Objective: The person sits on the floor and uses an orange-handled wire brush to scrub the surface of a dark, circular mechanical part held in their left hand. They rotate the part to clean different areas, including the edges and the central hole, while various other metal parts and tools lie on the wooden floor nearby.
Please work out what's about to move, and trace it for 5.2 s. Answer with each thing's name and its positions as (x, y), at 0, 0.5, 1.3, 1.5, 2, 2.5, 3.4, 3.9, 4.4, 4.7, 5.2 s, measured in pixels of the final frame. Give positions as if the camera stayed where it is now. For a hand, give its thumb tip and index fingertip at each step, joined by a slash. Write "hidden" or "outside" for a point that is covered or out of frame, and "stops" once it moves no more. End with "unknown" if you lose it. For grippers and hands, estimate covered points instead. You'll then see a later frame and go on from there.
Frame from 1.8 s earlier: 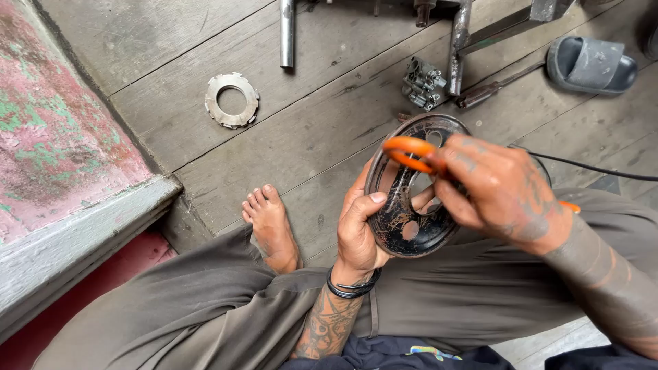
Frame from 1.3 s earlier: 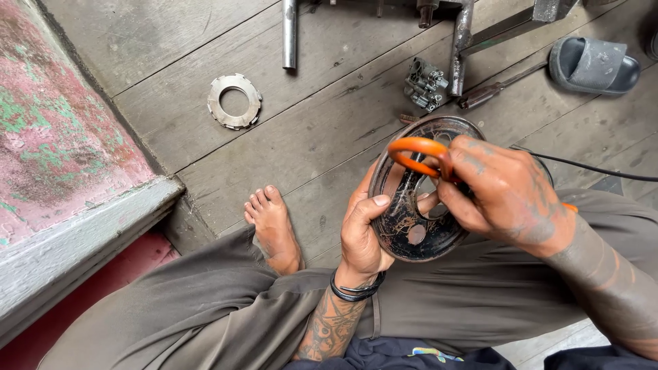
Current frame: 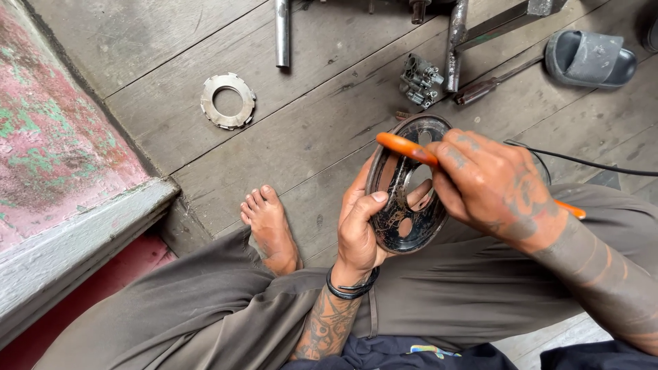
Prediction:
right hand: (438, 165)/(431, 148) (439, 158)/(431, 142) (436, 162)/(426, 140) (440, 159)/(429, 141) (436, 162)/(429, 144) (430, 165)/(422, 147) (425, 178)/(416, 158) (429, 169)/(421, 152) (428, 168)/(418, 147) (437, 160)/(427, 137) (438, 161)/(427, 137)

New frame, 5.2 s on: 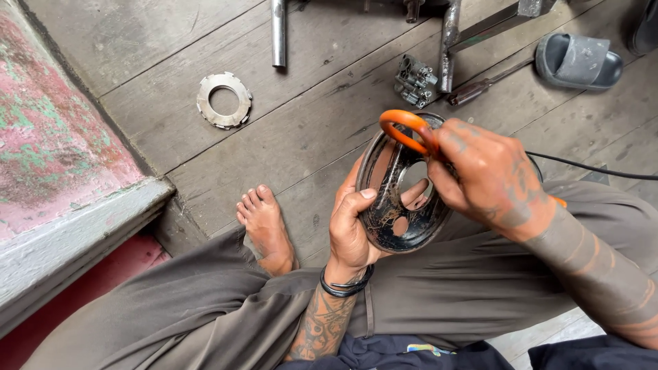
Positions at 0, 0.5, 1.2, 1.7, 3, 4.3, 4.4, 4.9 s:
orange loop-handled scissors-like tool: (430, 147) (431, 149) (437, 165) (434, 163) (431, 179) (427, 182) stops
left hand: (371, 198)/(385, 142) (370, 199)/(388, 141) (366, 200)/(391, 140) (367, 197)/(388, 138) (388, 211)/(388, 149) stops
right hand: (436, 159)/(425, 136) (433, 163)/(427, 138) (431, 173)/(433, 150) (421, 169)/(422, 149) (419, 181)/(426, 161) (414, 175)/(415, 166) (416, 179)/(417, 172) (413, 179)/(409, 164)

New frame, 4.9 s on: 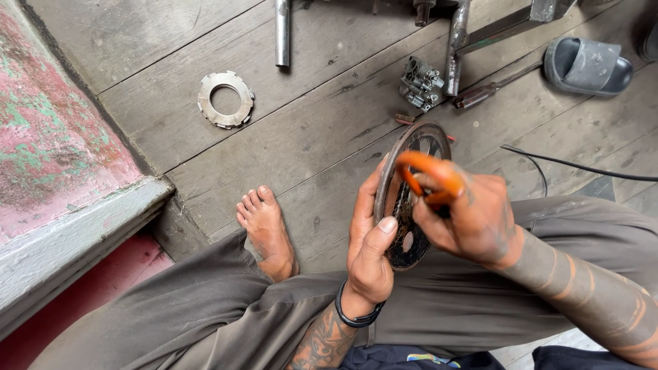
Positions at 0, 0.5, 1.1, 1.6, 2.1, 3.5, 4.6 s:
dark round metal plate with holes: (412, 196) (412, 194) (413, 195) (413, 196) (420, 191) (400, 186) (394, 182)
orange loop-handled scissors-like tool: (431, 194) (431, 185) (425, 193) (424, 197) (463, 171) (436, 183) (439, 188)
left hand: (395, 219)/(390, 158) (395, 218)/(390, 155) (391, 216)/(388, 154) (389, 218)/(386, 158) (396, 213)/(395, 144) (360, 200)/(361, 143) (363, 204)/(355, 147)
right hand: (419, 186)/(416, 172) (423, 183)/(427, 176) (417, 189)/(416, 180) (416, 191)/(414, 183) (446, 163)/(454, 148) (422, 189)/(432, 163) (428, 195)/(433, 176)

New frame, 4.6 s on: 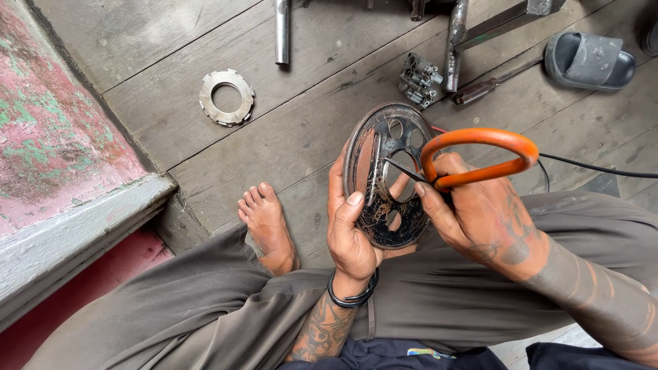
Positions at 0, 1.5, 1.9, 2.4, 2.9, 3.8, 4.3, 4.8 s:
dark round metal plate with holes: (391, 176) (403, 178) (405, 182) (402, 185) (404, 182) (409, 187) stops
orange loop-handled scissors-like tool: (437, 182) (428, 168) (424, 176) (420, 171) stops
left hand: (361, 198)/(352, 141) (369, 206)/(370, 143) (380, 210)/(376, 142) (375, 204)/(376, 141) (376, 198)/(382, 140) (376, 191)/(385, 139) (377, 193)/(389, 140) (375, 194)/(385, 144)
right hand: (425, 190)/(431, 170) (418, 172)/(420, 164) (410, 173)/(407, 157) (409, 172)/(407, 158) (410, 168)/(414, 158) (413, 165)/(413, 155) (414, 165)/(415, 154) (408, 170)/(409, 157)

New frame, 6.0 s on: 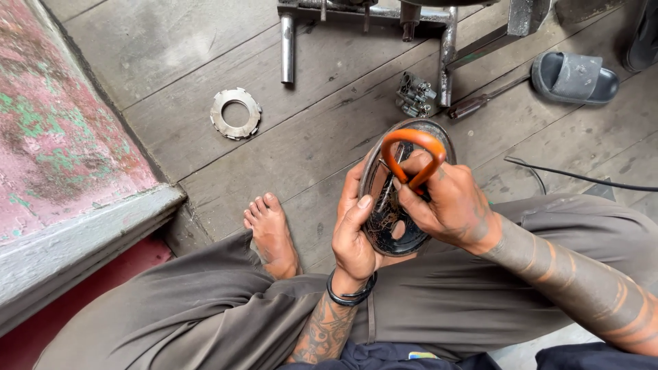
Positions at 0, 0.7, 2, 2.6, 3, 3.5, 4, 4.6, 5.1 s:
orange loop-handled scissors-like tool: (410, 183) (409, 186) (418, 173) (410, 184) (422, 169) (417, 173) stops
right hand: (398, 182)/(396, 172) (401, 185)/(400, 178) (405, 171)/(404, 164) (402, 183)/(399, 177) (405, 170)/(407, 163) (405, 170)/(408, 166) (405, 174)/(406, 166) (407, 174)/(406, 172) (411, 170)/(408, 168)

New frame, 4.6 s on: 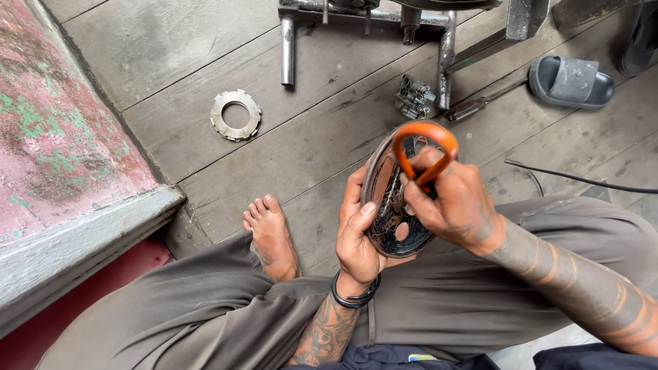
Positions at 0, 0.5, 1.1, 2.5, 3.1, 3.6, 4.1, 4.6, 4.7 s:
left hand: (374, 205)/(379, 163) (377, 208)/(380, 162) (380, 208)/(381, 159) (378, 207)/(379, 162) (377, 208)/(379, 162) (378, 205)/(380, 162) (368, 205)/(384, 155) (368, 206)/(382, 152) (371, 205)/(384, 149)
right hand: (409, 176)/(409, 173) (413, 172)/(411, 169) (408, 171)/(412, 167) (410, 175)/(411, 172) (406, 175)/(413, 174) (408, 181)/(412, 177) (407, 188)/(408, 186) (402, 191)/(405, 187) (409, 179)/(411, 174)

